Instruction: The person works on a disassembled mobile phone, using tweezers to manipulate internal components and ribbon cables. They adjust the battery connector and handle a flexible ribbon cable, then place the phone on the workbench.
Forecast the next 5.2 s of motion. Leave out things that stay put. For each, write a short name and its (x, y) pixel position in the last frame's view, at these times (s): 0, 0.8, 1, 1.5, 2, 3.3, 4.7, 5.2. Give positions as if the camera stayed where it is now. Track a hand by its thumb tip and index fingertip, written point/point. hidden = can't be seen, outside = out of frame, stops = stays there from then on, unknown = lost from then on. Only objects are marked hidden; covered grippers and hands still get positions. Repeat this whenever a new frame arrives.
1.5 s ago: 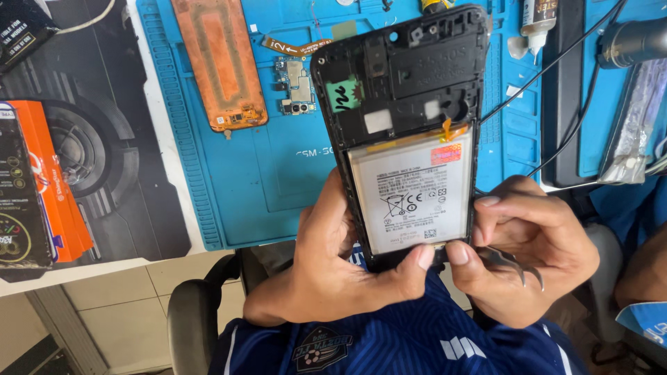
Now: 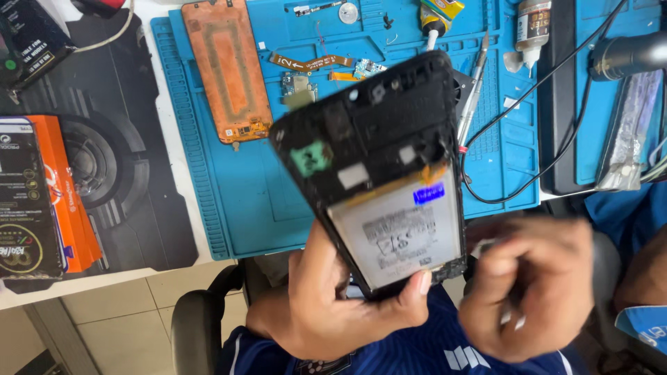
black phone frame with white battery: (377, 182) (408, 168) (413, 169) (436, 164) (479, 139) (485, 138) (476, 146) (482, 153)
curved metal tweezers: (509, 302) (511, 265) (514, 267) (519, 253) (519, 242) (520, 238) (500, 268) (479, 264)
left hand: (430, 274)/(381, 201) (420, 282)/(396, 191) (418, 283)/(393, 179) (411, 261)/(366, 150) (417, 249)/(392, 133) (420, 243)/(403, 136) (422, 254)/(394, 148) (425, 255)/(400, 152)
right hand: (497, 232)/(510, 234) (464, 261)/(471, 205) (453, 256)/(472, 194) (447, 255)/(470, 193) (443, 244)/(476, 170) (441, 243)/(496, 147) (446, 242)/(525, 170) (440, 254)/(476, 192)

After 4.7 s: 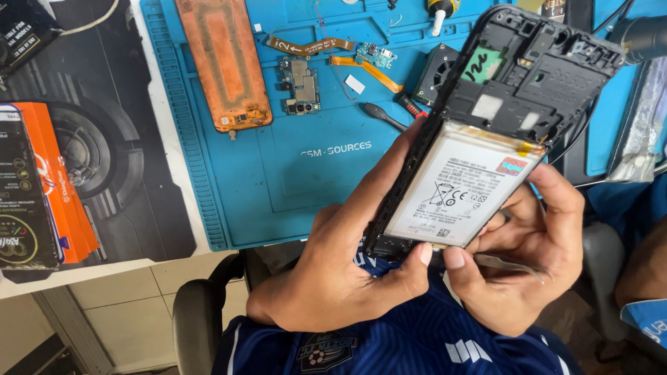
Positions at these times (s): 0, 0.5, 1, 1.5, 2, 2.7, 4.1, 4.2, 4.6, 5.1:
black phone frame with white battery: (490, 138) (497, 146) (503, 154) (498, 154) (505, 164) (501, 167) (494, 162) (492, 160) (487, 159) (488, 165)
curved metal tweezers: (511, 267) (489, 262) (492, 261) (494, 266) (490, 269) (493, 271) (491, 282) (491, 284) stops
left hand: (429, 253)/(402, 140) (432, 254)/(408, 144) (435, 263)/(409, 152) (430, 261)/(411, 147) (437, 263)/(417, 158) (437, 268)/(422, 160) (434, 269)/(418, 157) (431, 268)/(416, 155) (432, 266)/(412, 156) (433, 269)/(413, 159)
right hand: (454, 239)/(542, 163) (447, 251)/(487, 186) (453, 256)/(500, 189) (456, 256)/(494, 194) (456, 258)/(495, 200) (458, 263)/(501, 202) (453, 265)/(496, 200) (454, 268)/(494, 200) (459, 267)/(491, 201) (457, 268)/(488, 204)

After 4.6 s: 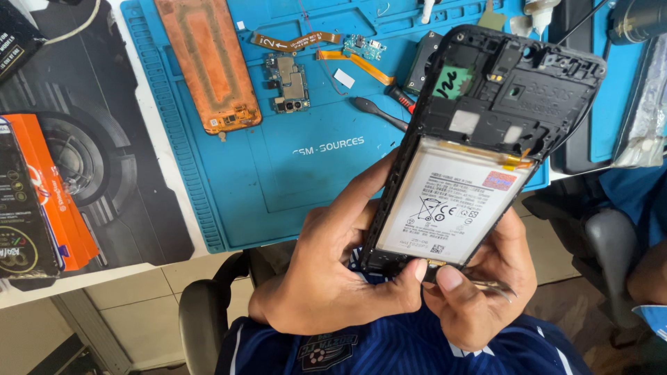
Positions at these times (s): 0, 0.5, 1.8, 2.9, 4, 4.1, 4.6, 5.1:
black phone frame with white battery: (477, 154) (478, 161) (482, 169) (481, 168) (416, 186) (415, 186) (445, 188) (480, 191)
curved metal tweezers: (490, 286) (487, 287) (486, 274) (486, 294) (517, 278) (516, 278) (519, 298) (512, 319)
left hand: (421, 268)/(396, 154) (421, 270)/(396, 158) (427, 269)/(401, 160) (431, 269)/(400, 165) (422, 345)/(360, 196) (423, 345)/(360, 198) (428, 324)/(370, 189) (432, 309)/(391, 188)
right hand: (452, 266)/(486, 196) (449, 267)/(483, 200) (452, 266)/(490, 196) (448, 261)/(492, 199) (469, 280)/(472, 175) (470, 281)/(472, 175) (463, 288)/(509, 186) (461, 294)/(545, 211)

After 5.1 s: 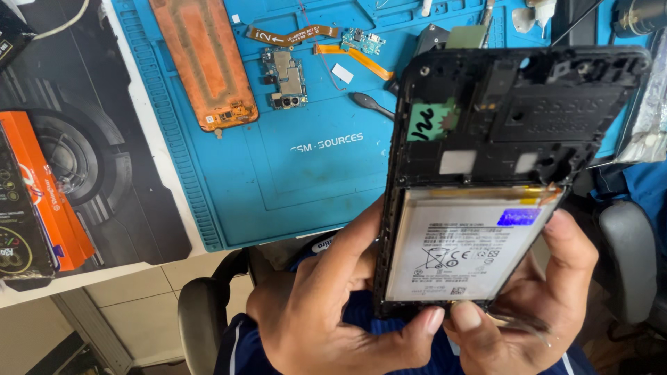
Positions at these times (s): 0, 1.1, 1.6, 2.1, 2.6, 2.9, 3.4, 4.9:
black phone frame with white battery: (486, 190) (492, 187) (477, 177) (472, 173) (474, 173) (476, 179) (455, 178) (439, 190)
curved metal tweezers: (518, 322) (511, 328) (516, 332) (515, 329) (508, 315) (510, 321) (518, 315) (518, 271)
left hand: (435, 312)/(392, 188) (437, 303)/(400, 193) (433, 297)/(391, 184) (435, 292)/(387, 184) (443, 289)/(388, 183) (444, 292)/(391, 189) (445, 300)/(383, 195) (464, 309)/(368, 232)
right hand: (465, 295)/(554, 210) (456, 287)/(559, 218) (460, 291)/(534, 215) (464, 283)/(535, 209) (461, 282)/(533, 203) (462, 277)/(536, 207) (467, 281)/(517, 193) (485, 276)/(464, 179)

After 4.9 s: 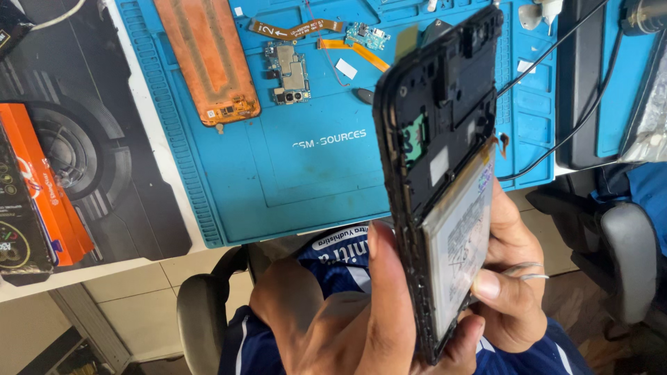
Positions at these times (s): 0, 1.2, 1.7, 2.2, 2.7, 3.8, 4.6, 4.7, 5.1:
black phone frame with white battery: (443, 187) (457, 151) (359, 104) (276, 129) (232, 129) (265, 109) (327, 86) (327, 88) (334, 88)
curved metal tweezers: (521, 271) (518, 292) (417, 246) (332, 207) (345, 258) stops
orange ribbon cable: (356, 49) (356, 49) (356, 49) (356, 49) (355, 46) (406, 41) (354, 124) (351, 142) (328, 128)
left hand: (467, 309)/(370, 229) (427, 266)/(391, 173) (368, 194)/(333, 114) (301, 188)/(262, 130) (267, 188)/(222, 134) (293, 180)/(250, 112) (348, 184)/(294, 98) (350, 185)/(294, 97) (353, 185)/(304, 95)
right hand: (488, 275)/(467, 177) (505, 295)/(506, 162) (415, 167)/(402, 133) (377, 170)/(349, 151) (389, 70)/(403, 54) (435, 69)/(426, 53) (371, 173)/(366, 155) (367, 174)/(361, 156) (364, 169)/(361, 151)

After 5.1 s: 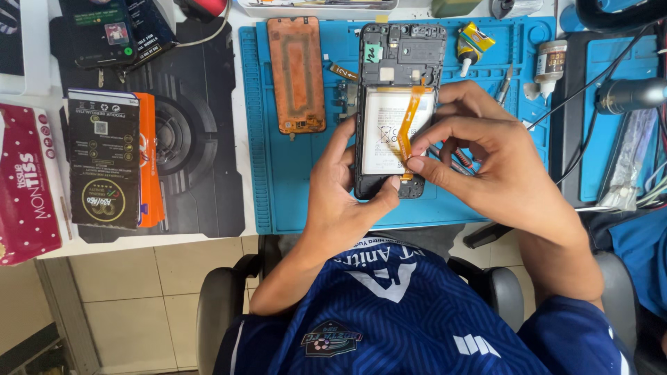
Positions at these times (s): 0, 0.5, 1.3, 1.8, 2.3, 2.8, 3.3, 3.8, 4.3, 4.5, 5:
black phone frame with white battery: (398, 110) (397, 109) (395, 110) (395, 109) (397, 108) (399, 110) (410, 116) (428, 124) (439, 129) (438, 126) (400, 112)
orange ribbon cable: (405, 127) (400, 128) (378, 130) (378, 129) (385, 124) (384, 126) (396, 135) (420, 148) (431, 149) (429, 148) (400, 133)
left hand: (399, 182)/(374, 113) (398, 182)/(374, 112) (396, 180)/(372, 112) (397, 179)/(370, 112) (400, 181)/(370, 113) (400, 183)/(370, 116) (405, 202)/(369, 127) (415, 213)/(383, 133) (418, 215)/(388, 142) (420, 215)/(389, 134) (406, 196)/(362, 124)
right hand: (414, 167)/(416, 152) (409, 165)/(411, 150) (414, 166)/(407, 149) (415, 179)/(407, 149) (414, 180)/(410, 150) (414, 181)/(409, 154) (420, 190)/(419, 166) (434, 198)/(436, 175) (437, 201)/(445, 181) (438, 200)/(445, 182) (418, 182)/(424, 150)

